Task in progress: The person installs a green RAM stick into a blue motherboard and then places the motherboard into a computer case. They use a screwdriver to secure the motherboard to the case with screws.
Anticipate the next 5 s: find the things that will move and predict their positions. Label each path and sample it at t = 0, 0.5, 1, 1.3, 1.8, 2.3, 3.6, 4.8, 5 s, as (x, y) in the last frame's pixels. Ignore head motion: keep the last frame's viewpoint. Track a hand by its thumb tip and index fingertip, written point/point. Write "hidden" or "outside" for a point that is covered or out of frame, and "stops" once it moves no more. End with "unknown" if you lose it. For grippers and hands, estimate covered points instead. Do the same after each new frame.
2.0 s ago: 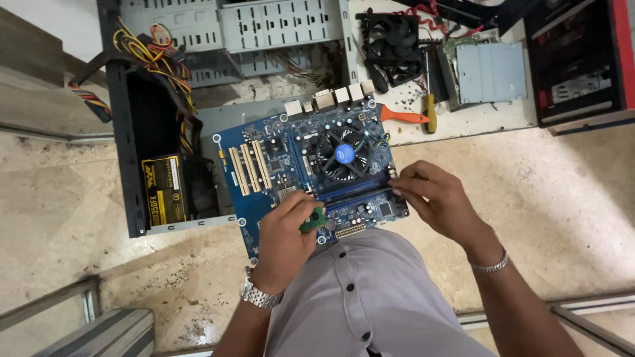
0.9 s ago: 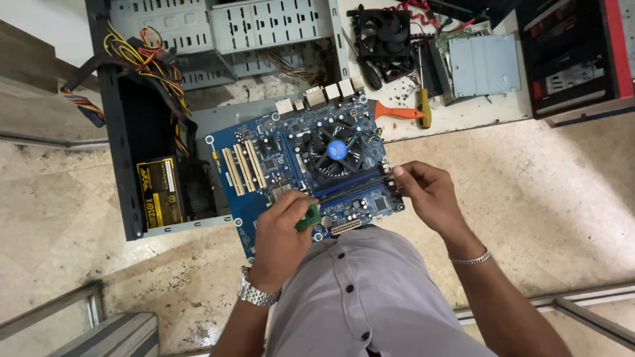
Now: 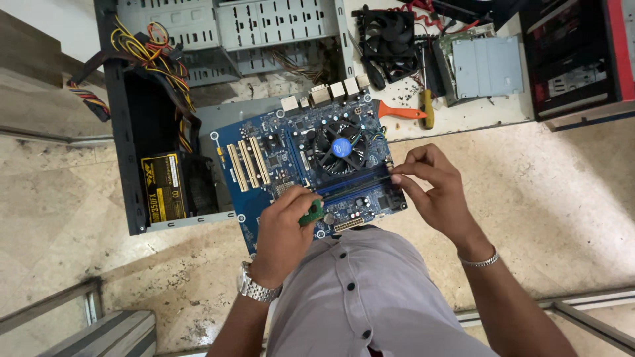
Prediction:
green RAM stick: (312, 213) (312, 213) (300, 210) (282, 207) (284, 205) (284, 201) (272, 215) (370, 224) (383, 230)
left hand: (322, 212)/(322, 200) (325, 210)/(322, 200) (320, 198)/(307, 194) (325, 201)/(280, 191) (326, 199)/(285, 194) (330, 200)/(290, 196) (295, 192)/(283, 200) (381, 234)/(380, 227) (385, 238)/(384, 220)
right hand: (394, 175)/(390, 172) (393, 177)/(391, 176) (388, 174)/(393, 171) (385, 175)/(384, 176) (378, 179)/(379, 178) (378, 182)/(378, 174) (389, 169)/(381, 172) (407, 243)/(394, 236) (432, 241)/(415, 231)

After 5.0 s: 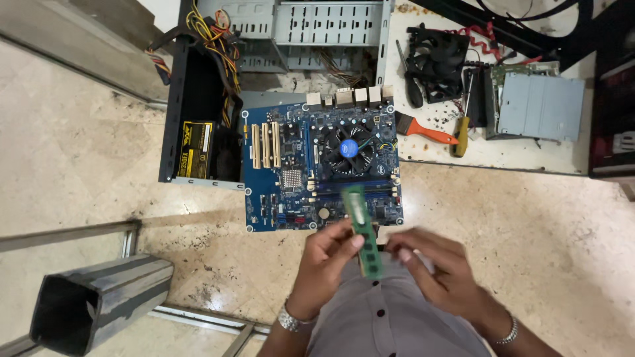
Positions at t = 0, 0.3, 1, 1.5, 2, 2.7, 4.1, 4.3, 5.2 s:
green RAM stick: (363, 232) (382, 258) (363, 199) (344, 244) (342, 188) (341, 187) (361, 191) (354, 188) (355, 193)
left hand: (362, 240)/(369, 224) (376, 243)/(395, 232) (327, 238)/(328, 190) (310, 250)/(323, 224) (290, 180)/(296, 176) (304, 184)/(307, 183) (304, 176)/(288, 155) (309, 181)/(248, 136) (317, 183)/(251, 142)
right hand: (402, 253)/(388, 239) (399, 240)/(389, 229) (347, 225)/(354, 224) (355, 248)/(364, 217) (381, 183)/(370, 181) (373, 181)/(364, 183) (395, 179)/(401, 177) (396, 185)/(396, 192) (391, 188)/(389, 181)

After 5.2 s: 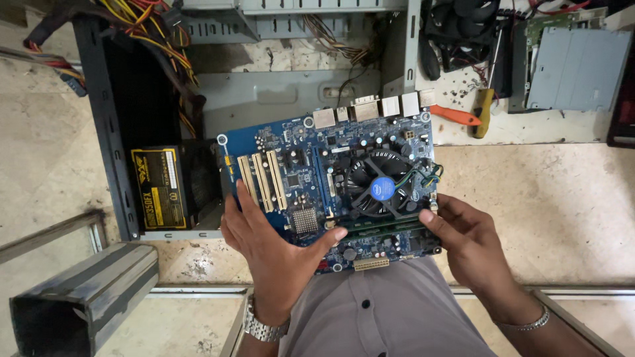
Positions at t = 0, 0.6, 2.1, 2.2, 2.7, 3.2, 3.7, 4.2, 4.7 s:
left hand: (341, 230)/(242, 184) (341, 236)/(241, 188) (331, 254)/(340, 252) (330, 251)/(338, 252) (338, 250)/(336, 256) (371, 247)/(369, 196) (383, 238)/(364, 151) (375, 263)/(360, 198) (341, 267)/(357, 246)
right hand: (425, 214)/(418, 200) (423, 224)/(451, 185) (423, 241)/(441, 221) (421, 240)/(440, 221) (424, 243)/(438, 221) (427, 202)/(426, 188) (416, 223)/(419, 198) (416, 244)/(423, 226) (375, 260)/(385, 235)

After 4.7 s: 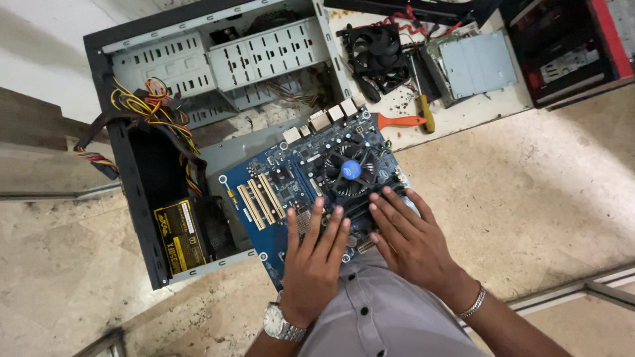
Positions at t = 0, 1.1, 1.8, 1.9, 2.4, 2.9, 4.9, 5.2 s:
blue motherboard: (319, 200) (321, 201) (318, 202) (318, 202) (318, 202) (318, 202) (406, 195) (421, 198)
left hand: (341, 242)/(349, 220) (341, 228)/(341, 217) (342, 227)/(324, 207) (342, 227)/(324, 206) (343, 226)/(326, 205) (342, 227)/(325, 204) (317, 193)/(302, 167) (335, 220)/(317, 199)
right hand: (370, 233)/(369, 207) (407, 202)/(409, 185) (407, 174)/(396, 173) (396, 180)/(383, 170) (393, 179)/(380, 160) (406, 177)/(387, 181) (500, 212)/(503, 139) (537, 152)/(495, 128)

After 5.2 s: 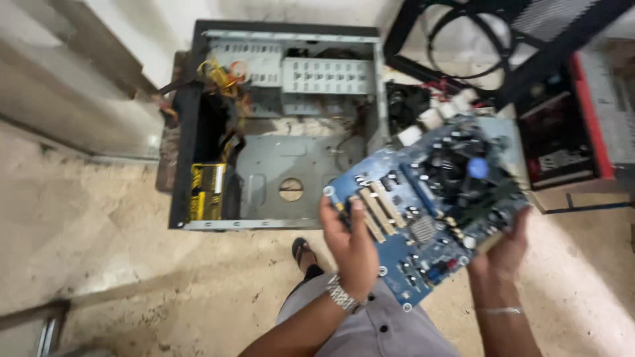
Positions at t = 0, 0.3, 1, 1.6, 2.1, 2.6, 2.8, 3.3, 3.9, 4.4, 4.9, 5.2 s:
blue motherboard: (427, 208) (455, 230) (382, 286) (298, 215) (330, 141) (310, 143) (304, 140) (306, 147) (311, 160) (310, 165) stops
left hand: (354, 203)/(339, 188) (367, 277)/(345, 248) (303, 317)/(332, 301) (293, 252)/(274, 214) (208, 232)/(207, 205) (178, 211)/(175, 203) (167, 219)/(165, 212) (172, 232)/(182, 232) (222, 241)/(226, 247) (241, 240)/(254, 243) (264, 284)/(267, 278) (272, 296)/(275, 290)
right hand: (526, 203)/(495, 181) (549, 200)/(516, 184) (420, 178)/(392, 201) (298, 129)/(302, 133) (319, 69)/(324, 88) (290, 81)/(312, 96) (285, 80)/(299, 96) (283, 101)/(306, 103) (288, 120)/(305, 127) (286, 127)/(305, 129) (282, 129)/(297, 140) (277, 134)/(287, 125)

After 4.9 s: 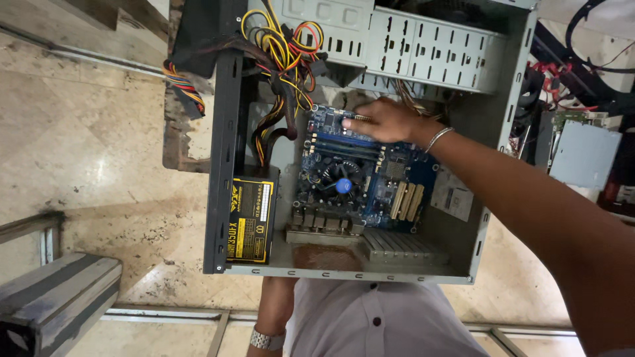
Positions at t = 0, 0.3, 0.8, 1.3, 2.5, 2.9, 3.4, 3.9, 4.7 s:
blue motherboard: (367, 171) (367, 171) (369, 172) (367, 171) (381, 199) (381, 199) (381, 199) (379, 198) (375, 187)
left hand: (304, 298)/(305, 287) (310, 306)/(310, 294) (287, 296)/(288, 283) (329, 259)/(326, 245) (334, 342)/(327, 321) outside outside (338, 208)/(354, 179) (365, 201)/(385, 130)
right hand: (347, 124)/(360, 134) (341, 131)/(350, 110) (340, 134)/(351, 115) (338, 137)/(347, 116) (466, 325)/(467, 318) outside/(364, 346) (374, 351)/(372, 344) (412, 305)/(414, 293) (352, 324)/(356, 316)

